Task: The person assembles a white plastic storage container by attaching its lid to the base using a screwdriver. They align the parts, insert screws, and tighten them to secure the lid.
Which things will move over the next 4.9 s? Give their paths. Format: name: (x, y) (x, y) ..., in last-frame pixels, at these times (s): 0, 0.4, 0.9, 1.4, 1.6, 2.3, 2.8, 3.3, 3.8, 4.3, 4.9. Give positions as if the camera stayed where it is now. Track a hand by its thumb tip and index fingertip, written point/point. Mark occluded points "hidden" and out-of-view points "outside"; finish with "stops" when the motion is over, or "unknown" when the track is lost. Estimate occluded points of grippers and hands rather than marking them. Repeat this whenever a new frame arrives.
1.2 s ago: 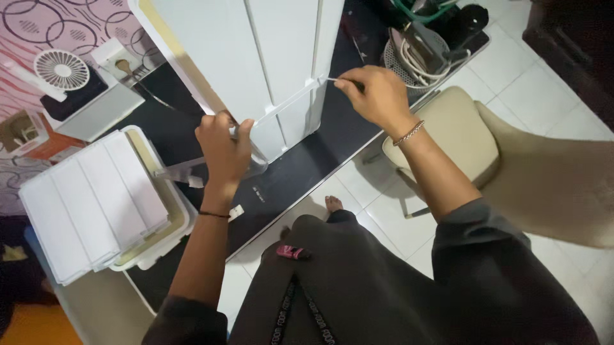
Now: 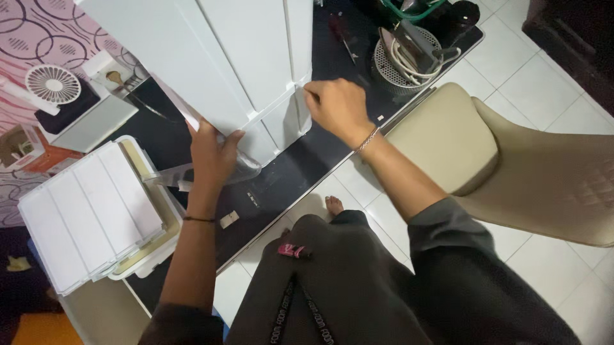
white plastic storage container: (235, 67) (239, 64) (243, 64) (235, 62) (231, 60) (236, 58) (235, 58) (234, 60) (230, 60) (223, 50) (214, 45)
small green-handled screwdriver: (311, 89) (309, 93) (312, 80) (319, 92) (317, 89) (310, 66) (314, 72) (313, 60) (321, 60) (315, 85) (304, 71)
left hand: (241, 133)/(224, 120) (240, 128)/(217, 116) (244, 125)/(223, 116) (242, 126)/(219, 112) (241, 127)/(219, 113) (242, 125)/(223, 113) (242, 125)/(220, 110) (241, 125)/(223, 118) (241, 125)/(218, 112) (240, 123)/(216, 107) (237, 121)/(213, 108)
right hand: (305, 96)/(303, 92) (304, 96)/(305, 90) (309, 84)/(305, 80) (315, 92)/(315, 84) (313, 91)/(313, 83) (309, 69)/(309, 65) (312, 79)/(316, 69) (313, 60)/(310, 59) (316, 67)/(322, 58) (313, 87)/(316, 81) (307, 72)/(306, 71)

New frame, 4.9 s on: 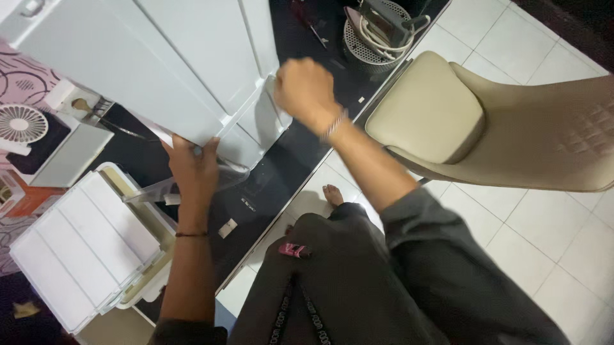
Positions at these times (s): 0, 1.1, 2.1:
white plastic storage container: (184, 67) (187, 76) (191, 79)
small green-handled screwdriver: (279, 81) (272, 103) (271, 76)
right hand: (282, 82)/(282, 81) (272, 98)/(272, 95) (276, 66)/(268, 72)

